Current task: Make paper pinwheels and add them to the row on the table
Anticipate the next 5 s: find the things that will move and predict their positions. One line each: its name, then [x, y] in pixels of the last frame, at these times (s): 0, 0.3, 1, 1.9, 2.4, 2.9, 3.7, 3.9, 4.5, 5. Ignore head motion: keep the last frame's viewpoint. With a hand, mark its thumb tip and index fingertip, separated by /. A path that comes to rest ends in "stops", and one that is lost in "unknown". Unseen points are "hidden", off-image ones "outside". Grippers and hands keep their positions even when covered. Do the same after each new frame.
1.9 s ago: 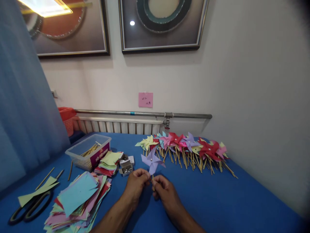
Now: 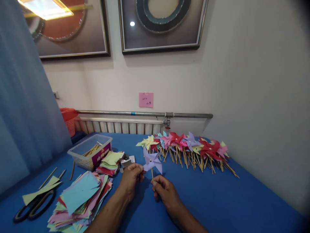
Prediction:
lavender paper pinwheel on a stick: [151, 162] [152, 163] [148, 163] [147, 164] [145, 166] [145, 166] [146, 164] [148, 161] [148, 163] [151, 160]
left hand: [144, 166]/[142, 169] [144, 165]/[143, 168] [136, 157]/[137, 163] [136, 157]/[133, 157] [141, 163]/[138, 159] [141, 162]/[138, 160] [128, 153]/[133, 158] [130, 154]/[134, 158] [136, 159]/[136, 159] [153, 173]/[151, 176]
right hand: [151, 180]/[153, 185] [152, 181]/[152, 184] [152, 183]/[154, 186] [151, 186]/[154, 187] [150, 188]/[153, 191] [151, 188]/[152, 190] [151, 184]/[153, 188] [151, 182]/[153, 187] [151, 181]/[153, 186] [153, 178]/[154, 185]

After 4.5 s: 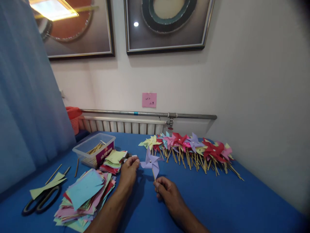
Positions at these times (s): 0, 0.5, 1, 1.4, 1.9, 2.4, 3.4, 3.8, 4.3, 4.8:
lavender paper pinwheel on a stick: [151, 162] [154, 160] [147, 158] [150, 159] [159, 148] [154, 139] [154, 139] [154, 141] stops
left hand: [139, 159]/[139, 158] [156, 173]/[155, 176] [155, 170]/[152, 175] [155, 172]/[153, 176] [153, 179]/[155, 184] [154, 180]/[156, 183] [156, 183]/[158, 185] stops
right hand: [154, 181]/[156, 186] [156, 178]/[157, 185] [155, 183]/[156, 187] [155, 185]/[156, 188] [163, 166]/[161, 169] [157, 153]/[155, 155] [158, 153]/[157, 155] [158, 154]/[157, 156] [156, 154]/[155, 157] [152, 155]/[151, 158]

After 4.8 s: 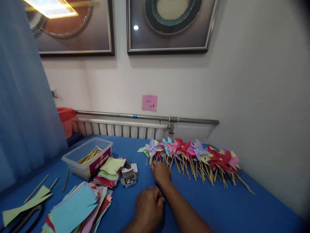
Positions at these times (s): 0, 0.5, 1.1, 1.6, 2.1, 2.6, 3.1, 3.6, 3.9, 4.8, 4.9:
left hand: [159, 198]/[160, 200] [159, 198]/[161, 200] [153, 188]/[155, 192] [149, 181]/[147, 190] [155, 188]/[152, 195] [152, 186]/[150, 195] [160, 195]/[152, 166] [147, 190]/[153, 195] [151, 195]/[155, 199] outside/[59, 227] outside/[61, 227]
right hand: [152, 163]/[152, 167] [150, 164]/[150, 167] [154, 161]/[154, 168] [151, 221]/outside [160, 208]/[172, 222] [170, 207]/[169, 198] [156, 205]/[174, 172] [175, 213]/[166, 214] [168, 231]/outside outside/[156, 222] outside

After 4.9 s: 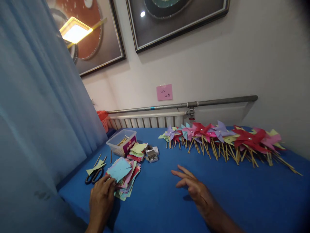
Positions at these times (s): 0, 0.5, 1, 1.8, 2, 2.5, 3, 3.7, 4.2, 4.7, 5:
light blue slit paper square: [119, 168] [119, 168] [126, 164] [183, 164] [184, 167] [181, 172] [183, 173] [182, 173] [184, 173] [184, 175] [184, 177]
left hand: [113, 182]/[114, 180] [111, 178]/[113, 178] [122, 160]/[123, 162] [171, 152]/[172, 159] [169, 153]/[169, 157] [177, 160]/[174, 166] [178, 161]/[174, 166] [177, 159]/[175, 165] [178, 160]/[176, 164] [172, 156]/[174, 163] [176, 161]/[174, 163]
right hand: [186, 188]/[175, 189] [175, 185]/[187, 201] [178, 183]/[182, 197] [187, 166]/[181, 158] [188, 161]/[180, 162] [185, 164]/[180, 167] [186, 165]/[183, 165] [187, 166]/[180, 163] [186, 166]/[181, 165] [184, 168]/[180, 168] [183, 170]/[181, 172]

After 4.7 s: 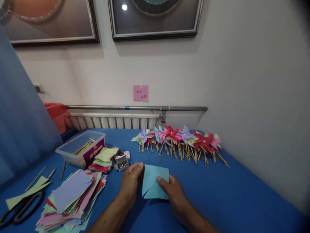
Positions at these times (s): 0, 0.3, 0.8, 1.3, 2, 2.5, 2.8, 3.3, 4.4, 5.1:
left hand: [145, 162]/[146, 170] [148, 168]/[146, 170] [150, 174]/[155, 174] [152, 178]/[159, 178] [148, 168]/[145, 161] [154, 180]/[151, 173] [153, 180]/[151, 173] [154, 175]/[150, 173] [149, 169]/[148, 170] [154, 180]/[153, 181]
right hand: [156, 175]/[152, 174] [155, 177]/[152, 178] [156, 175]/[152, 177] [157, 173]/[153, 174] [156, 175]/[153, 177] [154, 178]/[154, 184] [155, 177]/[153, 182] [153, 179]/[152, 183] [158, 174]/[156, 176] [159, 178]/[158, 179]

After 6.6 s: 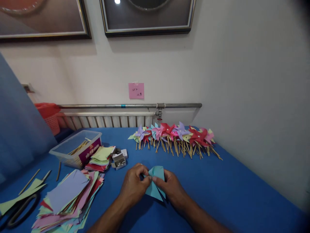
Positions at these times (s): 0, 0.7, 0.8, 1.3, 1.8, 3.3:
left hand: [148, 176]/[147, 179] [153, 174]/[150, 168] [154, 176]/[150, 171] stops

